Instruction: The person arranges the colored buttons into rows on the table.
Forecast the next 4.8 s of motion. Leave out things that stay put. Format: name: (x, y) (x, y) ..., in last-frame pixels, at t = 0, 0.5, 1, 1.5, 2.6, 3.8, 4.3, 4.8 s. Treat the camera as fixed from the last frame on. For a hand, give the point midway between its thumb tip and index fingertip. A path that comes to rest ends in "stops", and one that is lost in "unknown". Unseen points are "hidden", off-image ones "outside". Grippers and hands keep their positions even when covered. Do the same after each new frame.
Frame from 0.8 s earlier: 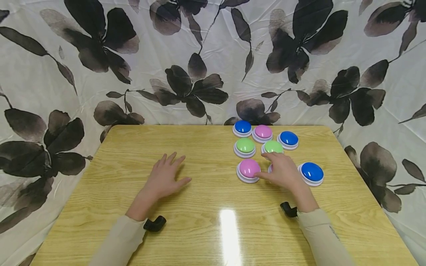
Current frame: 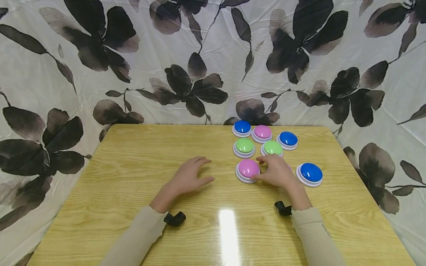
pink button with white base: (248, 170) (248, 170) (247, 171) (245, 170) (235, 170) (219, 151) (221, 145) (218, 147)
left hand: (207, 169) (221, 169) (230, 170) (232, 171) (226, 172) (209, 152) (210, 146) (209, 147)
right hand: (246, 168) (246, 170) (245, 171) (241, 171) (231, 172) (217, 152) (217, 145) (215, 148)

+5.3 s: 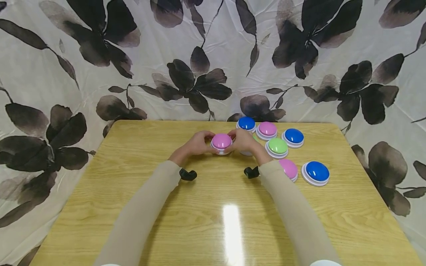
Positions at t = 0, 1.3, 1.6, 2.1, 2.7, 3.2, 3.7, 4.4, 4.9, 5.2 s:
green button with white base: (248, 145) (248, 145) (248, 145) (248, 145) (248, 145) (249, 144) (248, 144) (248, 143) (243, 133) (233, 130)
left hand: (212, 143) (211, 144) (211, 144) (217, 140) (232, 139) (236, 141) (237, 143) (238, 141) (232, 131) (223, 129)
right hand: (219, 143) (223, 136) (234, 131) (244, 135) (246, 139) (246, 142) (245, 144) (244, 143) (240, 134) (231, 131)

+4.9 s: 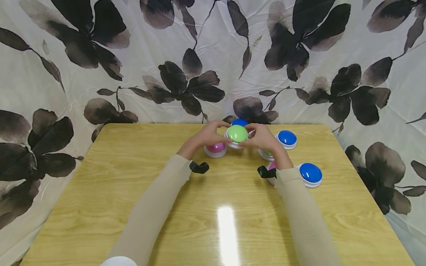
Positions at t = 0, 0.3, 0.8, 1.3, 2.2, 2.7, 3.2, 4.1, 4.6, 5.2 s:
green button with white base: (237, 135) (226, 132) (210, 134) (200, 137) (194, 143) (192, 143) (193, 144) stops
left hand: (226, 134) (216, 132) (201, 134) (192, 138) (186, 143) stops
right hand: (234, 136) (225, 133) (209, 135) (200, 138) (194, 143) (192, 143) (192, 145) (193, 145) (193, 145) (194, 139)

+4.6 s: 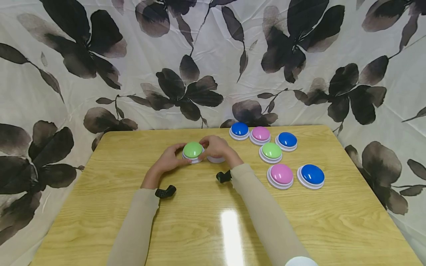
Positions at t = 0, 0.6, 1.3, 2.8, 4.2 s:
left hand: (185, 151) (185, 151) (190, 141) (244, 166) (265, 175)
right hand: (193, 149) (194, 144) (216, 125) (279, 161) (279, 175)

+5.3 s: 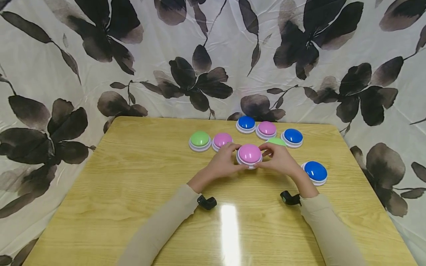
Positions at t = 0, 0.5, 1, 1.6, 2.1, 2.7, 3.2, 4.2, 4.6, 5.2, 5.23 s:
pink button with white base: (250, 155) (222, 146) (200, 143) (181, 138) (173, 135) (173, 132) (177, 136) stops
left hand: (239, 156) (213, 149) (191, 144) (173, 140) (164, 136) (166, 134) (169, 137) (170, 138) (171, 138) (168, 135) (168, 134)
right hand: (249, 157) (222, 147) (202, 143) (183, 139) (174, 134) (173, 133) (176, 136) (177, 138) (177, 138) (184, 124) (186, 123)

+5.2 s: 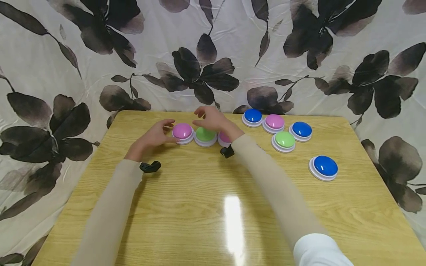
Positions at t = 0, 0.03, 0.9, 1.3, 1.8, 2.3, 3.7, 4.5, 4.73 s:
left hand: (172, 130) (172, 130) (200, 126) (216, 128) (235, 132) (253, 134) (272, 141) (267, 144) (264, 143)
right hand: (189, 119) (190, 118) (228, 112) (244, 119) (262, 124) (275, 130) (282, 142) (275, 144) (273, 144)

